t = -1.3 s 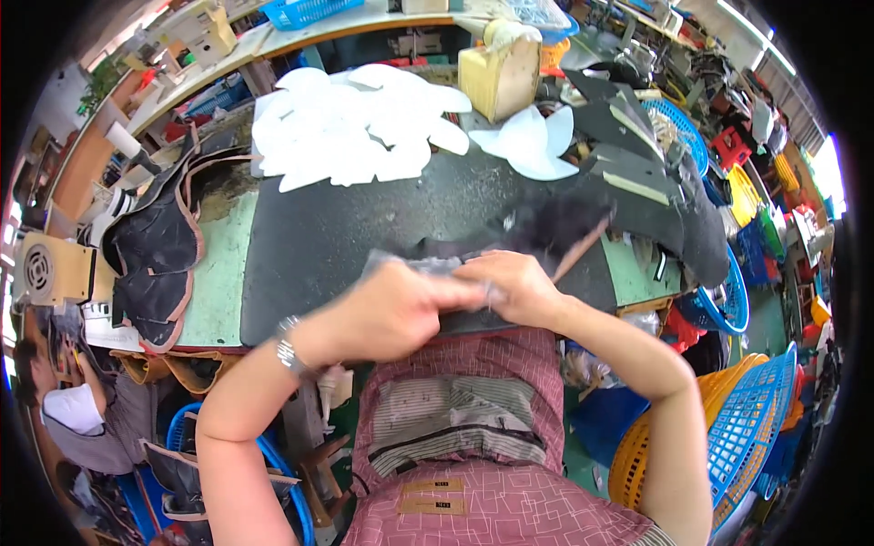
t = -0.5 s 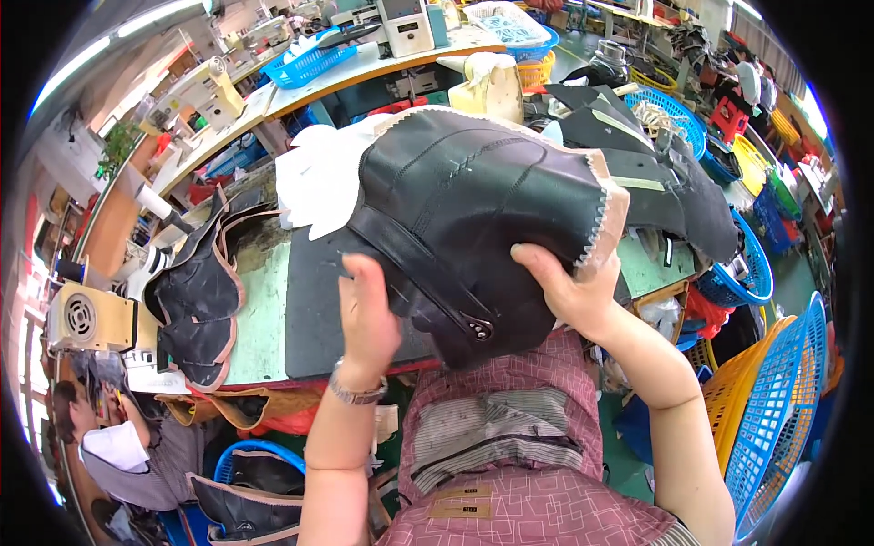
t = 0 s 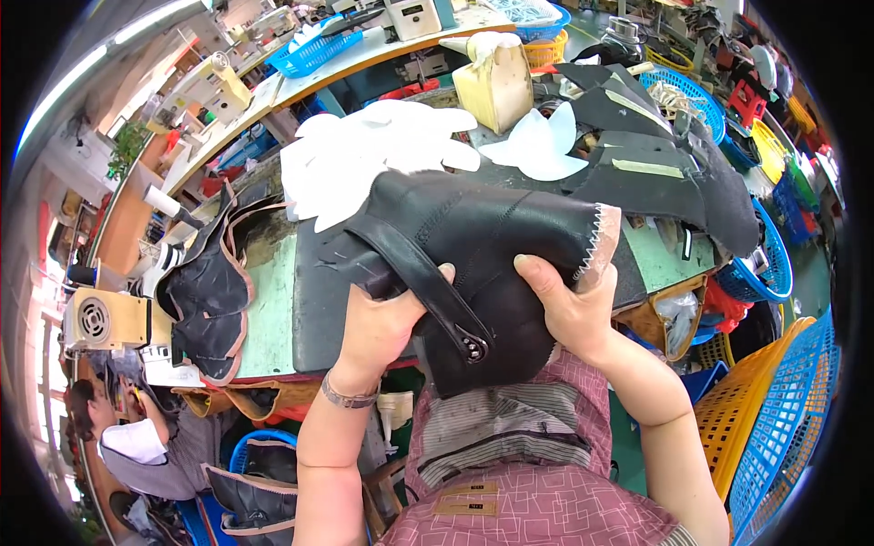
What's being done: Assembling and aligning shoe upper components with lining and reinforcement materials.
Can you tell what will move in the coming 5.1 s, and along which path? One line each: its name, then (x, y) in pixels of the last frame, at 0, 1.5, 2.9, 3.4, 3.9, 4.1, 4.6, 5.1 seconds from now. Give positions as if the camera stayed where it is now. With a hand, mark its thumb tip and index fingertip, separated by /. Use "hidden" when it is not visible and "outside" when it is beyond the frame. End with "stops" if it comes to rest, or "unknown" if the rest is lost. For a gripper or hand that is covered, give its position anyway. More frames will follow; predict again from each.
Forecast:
black leather boot upper with strap and lining: (478, 273) (242, 435) hidden hidden hidden hidden (245, 447) (245, 447)
black leather boot upper with tan trim: (208, 293) hidden (204, 284) (448, 282) (469, 286) (471, 280) (480, 280) (457, 267)
pale blue-white crescent toe reinforcement: (533, 147) (533, 147) (533, 147) (533, 147) (533, 147) (533, 147) (527, 150) (484, 137)
left hand: (441, 277)/(437, 264) (250, 430)/(241, 418) (150, 250)/(143, 251) (445, 319)/(445, 315) (540, 306)/(540, 303) (539, 305)/(539, 295) (459, 357)/(464, 321) (444, 184)/(453, 189)
right hand: (525, 262)/(532, 228) (391, 337)/(385, 298) (579, 199)/(581, 193) (539, 177)/(558, 166) (526, 172)/(554, 159) (529, 174)/(558, 155) (536, 155)/(540, 148) (508, 104)/(504, 110)

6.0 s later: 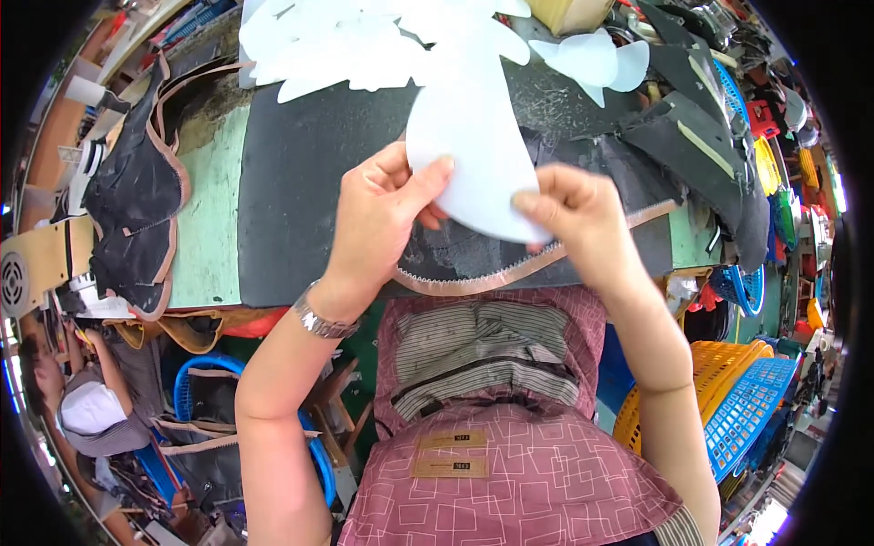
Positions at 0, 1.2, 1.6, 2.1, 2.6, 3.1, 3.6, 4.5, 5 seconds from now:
pale blue-white crescent toe reinforcement: (471, 150) (429, 224) (412, 216) (366, 188) stops
white notched heel reinforcement: hidden hidden hidden hidden outside outside outside (660, 125) (552, 232)
left hand: (446, 160)/(452, 164) (423, 256)/(438, 246) (439, 277)/(443, 272) (345, 401)/(351, 390) outside outside outside (552, 196)/(584, 131) (501, 211)/(486, 224)
right hand: (516, 198)/(507, 199) (497, 300)/(485, 278) (498, 313)/(478, 283) (408, 299)/(392, 275) (462, 58)/(458, 43) (393, 21)/outside outside (688, 147)/(678, 128) (576, 210)/(570, 207)

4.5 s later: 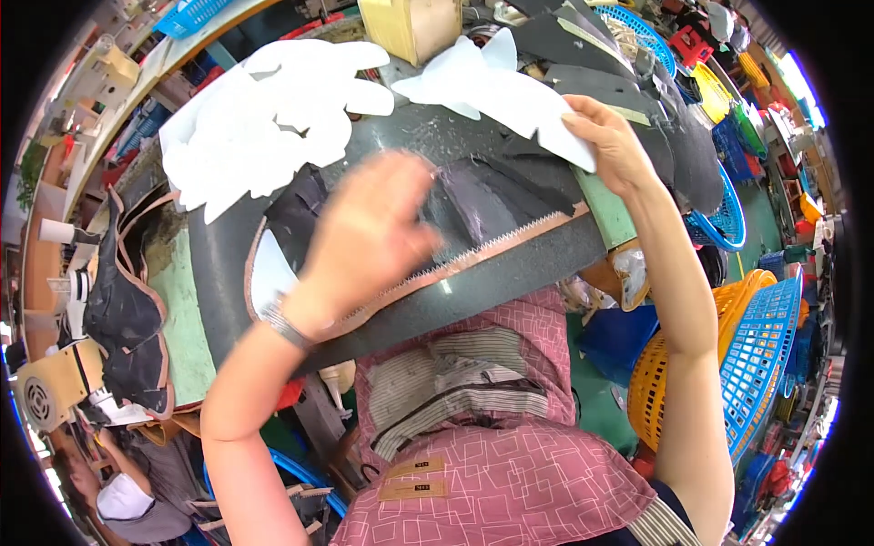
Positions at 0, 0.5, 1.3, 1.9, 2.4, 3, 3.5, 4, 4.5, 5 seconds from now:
black leather boot upper with tan trim: (444, 225) (444, 225) (444, 225) (379, 315) (459, 213) (622, 284) (656, 277) (628, 202) (699, 233) (403, 458)
pale blue-white crescent toe reinforcement: (270, 273) (270, 273) (270, 273) (270, 273) (382, 374) (546, 365) hidden hidden hidden hidden
white notched heel reinforcement: (526, 109) (445, 269) (446, 268) (442, 315) hidden hidden hidden hidden hidden hidden
gray and black fur lining with taped backing: (649, 123) (649, 123) (649, 123) (649, 123) (649, 123) (649, 123) (659, 131) (683, 122) (433, 272) (368, 315)
left hand: (426, 239)/(425, 167) (387, 271)/(380, 285) (420, 301)/(441, 264) (451, 349)/(455, 338) (403, 221)/(410, 186) (524, 159)/(560, 159) (626, 127)/(647, 111) (629, 85)/(634, 81) (343, 298)/(317, 252) (301, 303)/(321, 297)
right hand: (563, 116)/(550, 100) (461, 239)/(460, 236) (465, 263)/(476, 242) (488, 337)/(477, 321) (504, 238)/(504, 187) (655, 305)/(660, 271) (663, 233)/(651, 206) (641, 152)/(651, 131) (765, 201)/(742, 175) (394, 407)/(402, 393)

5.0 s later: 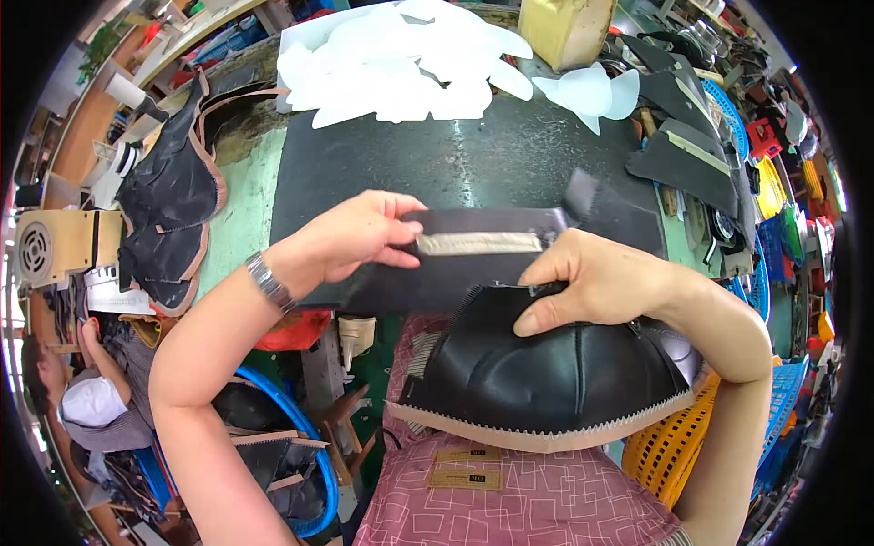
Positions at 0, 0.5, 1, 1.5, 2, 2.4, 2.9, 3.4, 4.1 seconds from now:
black leather boot upper with tan trim: (546, 375) (529, 366) (519, 394) (479, 409) (504, 412) (522, 411) (522, 409) (533, 400) (583, 378)
gray and black fur lining with taped backing: (492, 253) (599, 225) (606, 239) (502, 306) (602, 273) (616, 277) (619, 273) (607, 267) (623, 232)
left hand: (420, 222)/(435, 227) (446, 220)/(476, 288) (478, 331)/(478, 334) (452, 416)/(454, 384) (478, 368)/(467, 344) (474, 354)/(460, 351) (509, 370)/(492, 349) (520, 371)/(480, 341) (558, 317)/(555, 296)
right hand: (521, 334)/(522, 327) (492, 326)/(487, 324) (509, 352)/(525, 316) (519, 349)/(541, 326) (494, 365)/(512, 337) (556, 373)/(572, 350) (565, 366)/(578, 357) (578, 345)/(585, 328) (621, 311)/(615, 289)

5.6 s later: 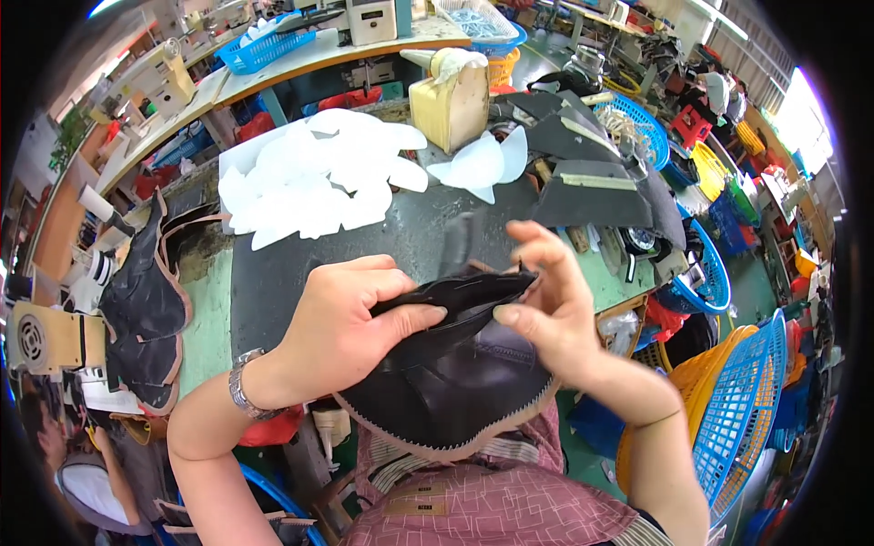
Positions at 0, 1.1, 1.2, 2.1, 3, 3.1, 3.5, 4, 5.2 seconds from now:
black leather boot upper with tan trim: (444, 375) (440, 381) (441, 378) (440, 407) (447, 395) (448, 396) (477, 201) (452, 350) (505, 355)
gray and black fur lining with taped backing: (462, 273) (472, 252) (473, 253) (472, 273) (472, 300) (473, 301) (427, 312) (403, 317) (442, 325)
left hand: (432, 324)/(419, 307) (432, 308)/(408, 298) (436, 306)/(408, 297) (456, 317)/(452, 306) (477, 332)/(451, 320) (476, 329)/(452, 316) (372, 53)/(378, 80) (212, 185)/(215, 173) (470, 369)/(490, 338)
right hand: (494, 312)/(513, 260) (477, 293)/(486, 270) (481, 290)/(491, 268) (489, 303)/(508, 264) (475, 294)/(489, 282) (478, 289)/(490, 277) (634, 224)/(680, 175) (471, 348)/(460, 326) (551, 338)/(532, 315)

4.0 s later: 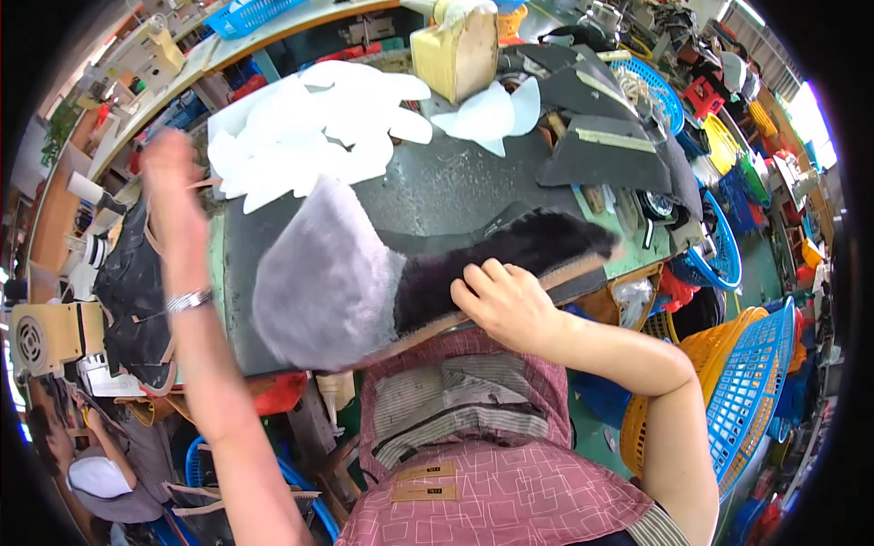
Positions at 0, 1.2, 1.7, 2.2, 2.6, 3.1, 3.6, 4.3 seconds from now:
black leather boot upper with tan trim: (457, 317) (514, 321) (506, 321) (545, 313) stops
gray and black fur lining with taped backing: (403, 280) (446, 288) (440, 265) (457, 258) (457, 258) (426, 285) (448, 237) (401, 273)
left hand: (187, 151)/(191, 138) (476, 337)/(498, 302) (465, 321)/(495, 295) (501, 303)/(527, 253) (516, 295)/(553, 256) (310, 322)/(284, 291) (441, 363)/(429, 302) (310, 268)/(310, 264)
right hand: (477, 313)/(465, 289) (563, 303)/(543, 278) (532, 305)/(540, 259) (554, 272)/(573, 251) (571, 250)/(568, 223) (449, 350)/(430, 271) (443, 260)/(442, 258) (420, 326)/(400, 284)

